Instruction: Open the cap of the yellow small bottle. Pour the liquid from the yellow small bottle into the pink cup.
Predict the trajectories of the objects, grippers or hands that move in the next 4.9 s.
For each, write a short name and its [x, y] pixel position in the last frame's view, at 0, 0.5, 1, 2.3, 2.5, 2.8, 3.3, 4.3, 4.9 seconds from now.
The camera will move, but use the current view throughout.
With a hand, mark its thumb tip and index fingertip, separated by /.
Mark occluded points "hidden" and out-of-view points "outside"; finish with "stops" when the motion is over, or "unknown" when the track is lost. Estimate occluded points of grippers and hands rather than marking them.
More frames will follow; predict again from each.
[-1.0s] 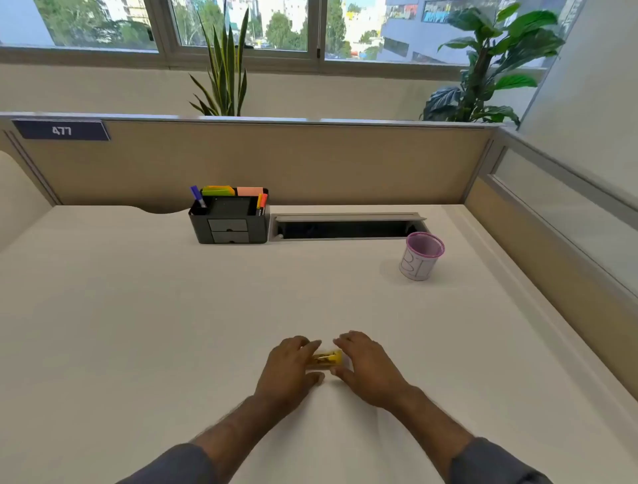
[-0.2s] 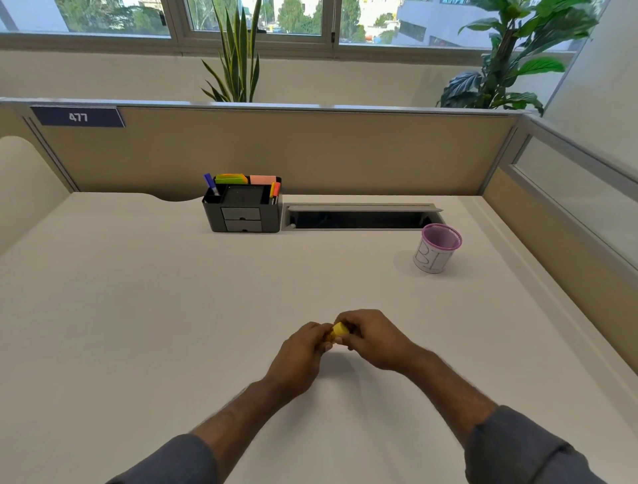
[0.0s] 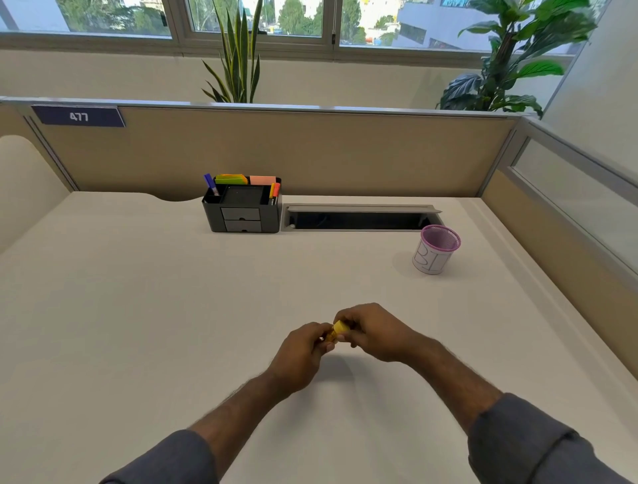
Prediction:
small yellow translucent bottle: [329, 335] [327, 330] [314, 329] [394, 283] [423, 265] [466, 239] [457, 236] [459, 232] [453, 233]
yellow bottle cap: [340, 326] [342, 317] [347, 340] [341, 348] stops
left hand: [329, 340]/[335, 337] [320, 339]/[326, 330] [310, 339]/[311, 326] [319, 315]/[304, 291] [313, 318]/[303, 293] [319, 323]/[307, 299] stops
right hand: [338, 334]/[341, 337] [339, 324]/[337, 313] [346, 346]/[344, 333] [394, 296]/[398, 281] [424, 274]/[427, 262] [464, 245]/[463, 232] [463, 245]/[462, 234] [476, 239]/[468, 232] [464, 240]/[463, 228]

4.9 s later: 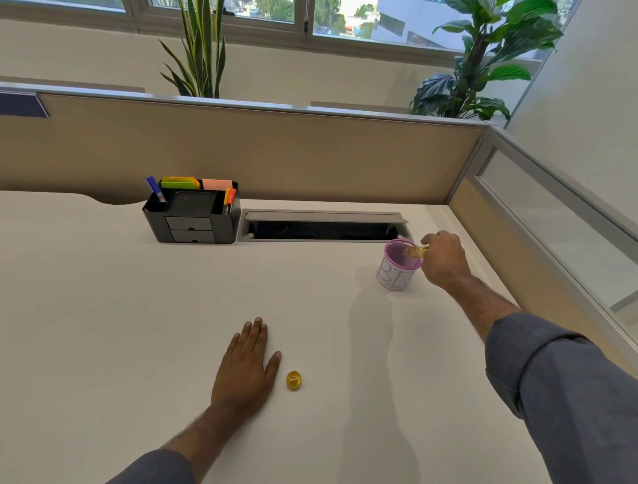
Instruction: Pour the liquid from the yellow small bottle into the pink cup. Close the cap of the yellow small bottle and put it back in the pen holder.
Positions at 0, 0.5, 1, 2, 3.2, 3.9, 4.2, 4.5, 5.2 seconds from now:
small yellow translucent bottle: [416, 250] [417, 249] [419, 251] [391, 245] [290, 280] [275, 302] [273, 303] [263, 298] [225, 233]
yellow bottle cap: [294, 380] [294, 380] [294, 380] [297, 384] [253, 294] [255, 302] [248, 302] [238, 298] [205, 232]
left hand: [275, 350]/[260, 320] [274, 351]/[260, 320] [274, 351]/[260, 320] [294, 372]/[288, 347] [242, 280]/[264, 281] [249, 296]/[255, 290] [255, 309]/[253, 289] [248, 306]/[245, 285] [205, 235]/[207, 217]
right hand: [427, 259]/[426, 246] [427, 255]/[423, 249] [429, 257]/[429, 234] [397, 259]/[406, 255] [311, 287]/[308, 268] [294, 291]/[290, 287] [289, 289]/[286, 294] [278, 284]/[277, 292] [233, 233]/[234, 224]

